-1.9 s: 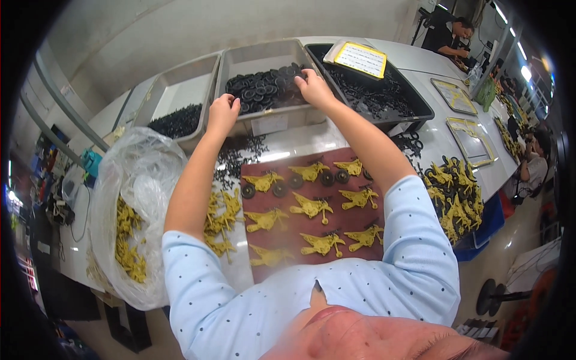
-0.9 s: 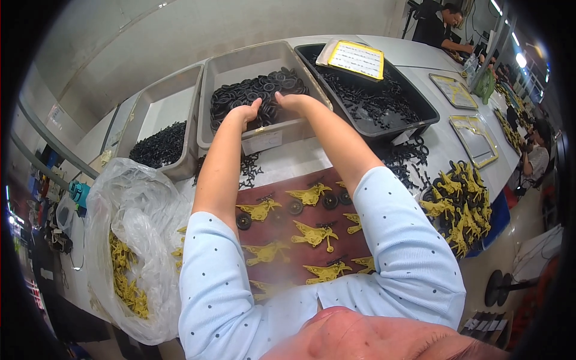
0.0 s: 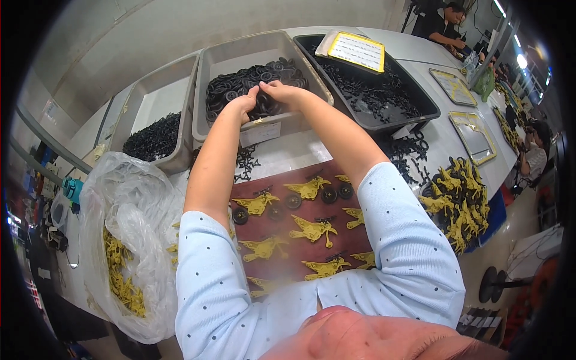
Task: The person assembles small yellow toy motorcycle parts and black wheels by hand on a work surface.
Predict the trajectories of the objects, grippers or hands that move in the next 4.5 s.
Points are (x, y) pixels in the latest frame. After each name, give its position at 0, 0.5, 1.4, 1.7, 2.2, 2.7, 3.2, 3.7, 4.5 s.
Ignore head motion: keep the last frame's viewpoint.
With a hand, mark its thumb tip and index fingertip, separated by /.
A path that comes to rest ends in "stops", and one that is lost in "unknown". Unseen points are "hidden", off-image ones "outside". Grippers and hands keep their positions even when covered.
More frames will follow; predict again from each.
handful of black wheels: (262, 104) (291, 89) (314, 149) (315, 150) (306, 152) (306, 152) (306, 152) hidden hidden
handful of black wheels: hidden hidden hidden hidden hidden (277, 98) (294, 103) (294, 89) (317, 145)
left hand: (255, 86)/(261, 100) (299, 88)/(283, 81) (300, 166)/(305, 144) (305, 172)/(303, 136) (261, 94)/(246, 87) (265, 85)/(247, 87) (288, 81)/(285, 97) (296, 88)/(285, 81) (299, 161)/(308, 141)
right hand: (259, 83)/(270, 87) (298, 82)/(298, 73) (334, 156)/(321, 139) (329, 158)/(318, 135) (303, 71)/(311, 74) (288, 70)/(299, 72) (287, 75)/(285, 82) (296, 84)/(294, 71) (336, 137)/(328, 127)

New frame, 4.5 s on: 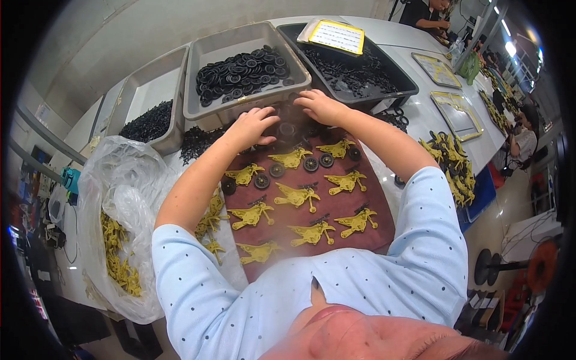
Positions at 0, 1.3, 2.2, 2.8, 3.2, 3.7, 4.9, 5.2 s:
handful of black wheels: (287, 121) (276, 128) (276, 128) (276, 128) (276, 128) hidden hidden hidden
black toy wheel: hidden hidden hidden hidden (295, 133) (317, 190) (315, 208) (317, 196)
left hand: (270, 139)/(278, 118) (233, 223)/(229, 215) (246, 227)/(234, 213) (248, 231)/(236, 220) (238, 201)/(233, 191) (275, 138)/(277, 136) (281, 204)/(279, 186) (282, 210)/(280, 194)
right hand: (305, 113)/(296, 103) (278, 215)/(277, 207) (279, 216)/(280, 211) (283, 168)/(283, 165) (295, 136)/(304, 129) (319, 182)/(324, 184) (315, 202)/(323, 198) (316, 188)/(324, 185)

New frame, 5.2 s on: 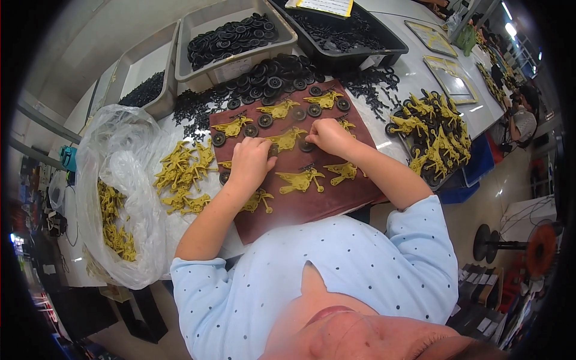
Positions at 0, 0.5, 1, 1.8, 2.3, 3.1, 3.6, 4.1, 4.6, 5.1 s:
black toy wheel: hidden hidden hidden hidden (303, 84) (354, 134) stops
left hand: (272, 160)/(270, 144) (275, 162)/(271, 148) (276, 159)/(272, 145) (216, 164)/(217, 159) (258, 107)/(258, 102) (277, 87)/(273, 75) (321, 147)/(321, 131) (321, 149)/(318, 136) (318, 149)/(318, 136) (275, 96)/(264, 93)
right hand: (307, 139)/(314, 136) (307, 139)/(314, 136) (307, 139)/(314, 136) (313, 133)/(319, 128) (303, 86)/(309, 82) (353, 142)/(360, 131) (350, 146)/(357, 132) (350, 145)/(356, 132) (350, 145)/(356, 132) (315, 92)/(319, 85)

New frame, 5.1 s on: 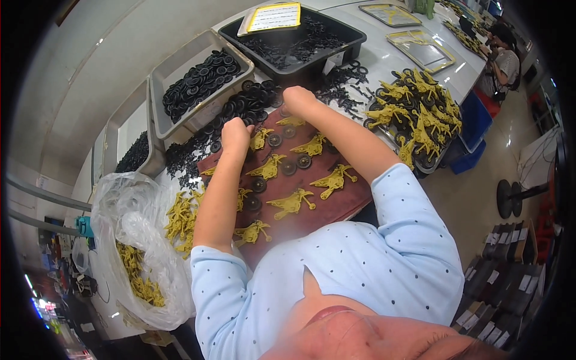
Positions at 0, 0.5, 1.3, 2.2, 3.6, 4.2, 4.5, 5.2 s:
black toy wheel: hidden (315, 114) (355, 179) (354, 175) hidden hidden hidden (352, 172)
black toy wheel: hidden (228, 119) (324, 192) (325, 198) (329, 193) stops
black toy wheel: hidden hidden hidden hidden hidden (248, 123) (283, 169) (313, 206)
left hand: (252, 127)/(241, 127) (237, 120)/(232, 120) (319, 194)/(320, 182) (321, 204)/(322, 184) (248, 132)/(237, 127) (275, 201)/(273, 196) (277, 218)/(273, 210) (284, 224)/(277, 207)
right hand: (288, 112)/(290, 104) (315, 112)/(314, 106) (355, 175)/(359, 168) (349, 187)/(350, 168) (247, 123)/(250, 113) (250, 121)/(252, 115) (289, 164)/(288, 157) (319, 204)/(316, 194)

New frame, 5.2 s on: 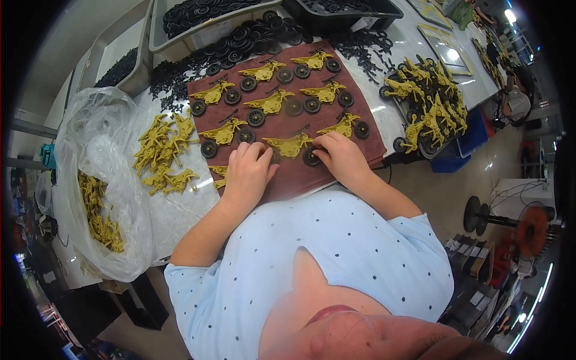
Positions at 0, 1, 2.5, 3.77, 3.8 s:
black toy wheel: (271, 157) (274, 168) stops
black toy wheel: (311, 156) (307, 144) stops
yellow toy motorcycle body: (290, 145) (276, 151) stops
left hand: (272, 169)/(270, 148) (216, 85)/(215, 82) (216, 185)/(212, 176) (187, 130)/(179, 111) (182, 116)/(180, 96)
right hand: (317, 155)/(316, 144) (275, 65)/(271, 58) (261, 176)/(256, 169) (277, 157)/(264, 145) (281, 155)/(270, 144)

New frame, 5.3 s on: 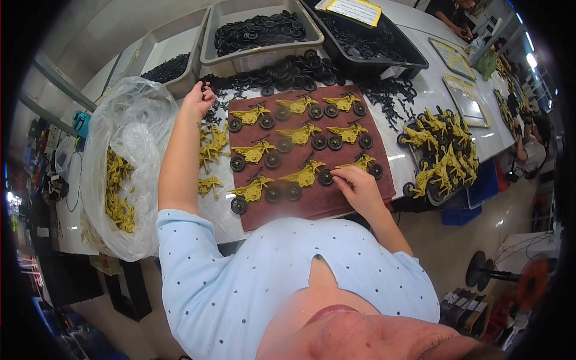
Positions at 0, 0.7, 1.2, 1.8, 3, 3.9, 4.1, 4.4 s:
bunch of small black plastic parts: (204, 91) (321, 178) (333, 179) (333, 173) hidden hidden hidden hidden
left hand: (200, 81)/(207, 83) (327, 157)/(333, 160) (335, 159)/(340, 167) (334, 148)/(339, 162) (341, 175)/(349, 166) (345, 173)/(344, 174) (342, 170)/(342, 169) (343, 172)/(339, 176)
right hand: (338, 181)/(336, 174) (335, 175)/(335, 158) (353, 179)/(350, 166) (364, 177)/(361, 171) (369, 184)/(370, 178) (366, 185)/(366, 181) (368, 185)/(370, 181) (370, 181)/(372, 182)

